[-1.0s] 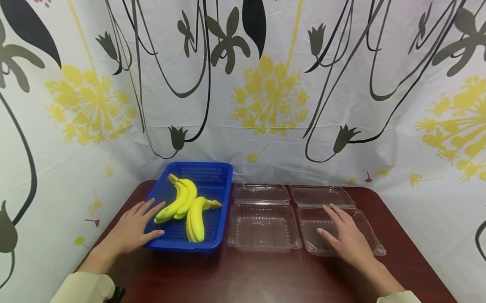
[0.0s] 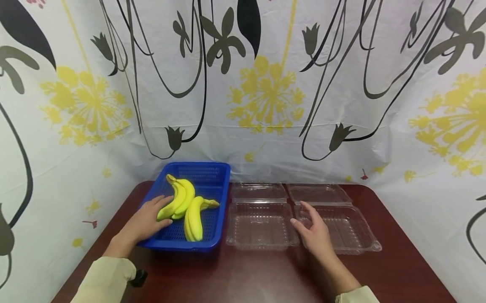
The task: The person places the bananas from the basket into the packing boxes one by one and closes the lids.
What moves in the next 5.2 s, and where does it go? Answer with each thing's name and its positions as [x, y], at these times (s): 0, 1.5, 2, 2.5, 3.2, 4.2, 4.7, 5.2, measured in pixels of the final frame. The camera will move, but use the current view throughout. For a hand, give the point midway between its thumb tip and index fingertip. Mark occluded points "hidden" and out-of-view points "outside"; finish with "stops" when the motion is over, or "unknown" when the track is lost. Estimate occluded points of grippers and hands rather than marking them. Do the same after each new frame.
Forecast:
yellow banana bunch: [179, 198] [183, 197] [183, 197] [182, 197] [182, 190] [205, 178] [219, 183] [236, 188]
left hand: [176, 209] [182, 211] [181, 209] [179, 206] [174, 199] [196, 193] [210, 195] [225, 199]
right hand: [300, 211] [292, 231] stops

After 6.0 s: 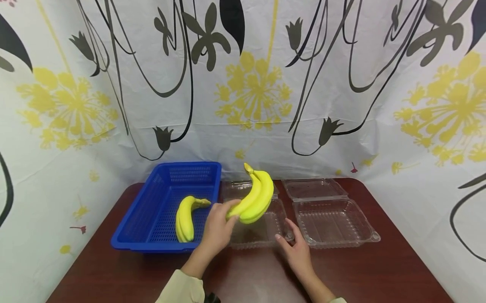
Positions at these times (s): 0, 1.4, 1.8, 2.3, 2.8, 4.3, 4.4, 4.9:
yellow banana bunch: [257, 196] [262, 219] [264, 222] [264, 225] [265, 225] [264, 227] [264, 228] [262, 231]
left hand: [244, 208] [249, 222] [251, 225] [252, 228] [256, 225] [264, 230] stops

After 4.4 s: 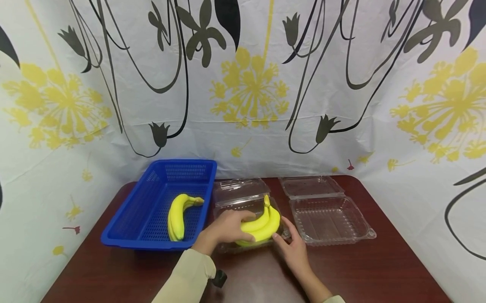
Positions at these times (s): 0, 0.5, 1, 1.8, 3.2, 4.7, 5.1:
left hand: [261, 228] [259, 226] [249, 218] [226, 212] [227, 208] stops
right hand: [282, 225] [283, 224] [284, 224] [282, 212] [279, 187] [290, 187] [294, 189]

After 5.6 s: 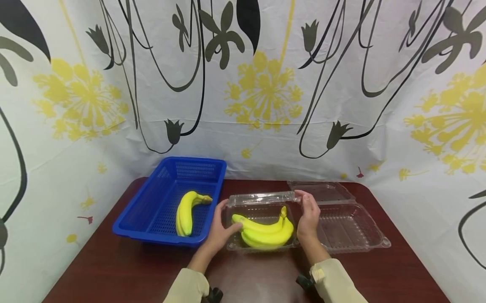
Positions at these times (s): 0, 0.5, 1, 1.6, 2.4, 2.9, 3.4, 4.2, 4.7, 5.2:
yellow banana bunch: [265, 232] [265, 232] [264, 225] [261, 214] [261, 210] stops
clear plastic clamshell box: [262, 222] [263, 223] [262, 217] [260, 207] stops
right hand: [305, 194] [304, 202] [304, 204] [298, 203] [294, 211] [294, 213] [293, 214] [294, 213] stops

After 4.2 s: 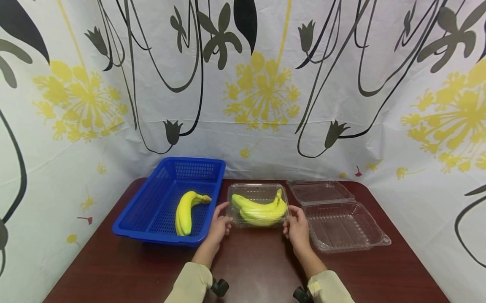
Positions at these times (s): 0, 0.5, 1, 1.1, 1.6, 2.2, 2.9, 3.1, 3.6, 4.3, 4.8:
yellow banana bunch: [260, 210] [260, 210] [259, 209] [259, 208] [257, 203] stops
clear plastic clamshell box: [258, 206] [258, 206] [257, 204] [256, 203] [254, 198] stops
left hand: [234, 211] [234, 211] [234, 209] [233, 209] [231, 208] [237, 208] [236, 203] [228, 200] [212, 196] [200, 195] [201, 195]
right hand: [292, 212] [293, 211] [292, 208] [291, 208] [288, 206] [283, 206] [291, 205] [298, 204] [317, 202] [332, 209] [347, 216]

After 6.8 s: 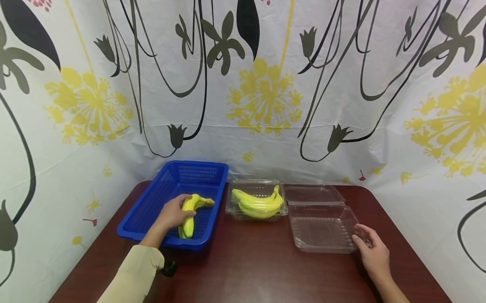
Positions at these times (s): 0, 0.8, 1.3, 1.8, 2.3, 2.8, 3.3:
yellow banana bunch: [188, 213] [190, 209] [194, 195] [206, 189] [210, 180] [235, 185] [258, 198]
clear plastic clamshell box: [322, 221] [312, 221] stops
left hand: [196, 205] [196, 200] [198, 192] [210, 187] [211, 181] [230, 187] [249, 197]
right hand: [361, 229] [350, 231] stops

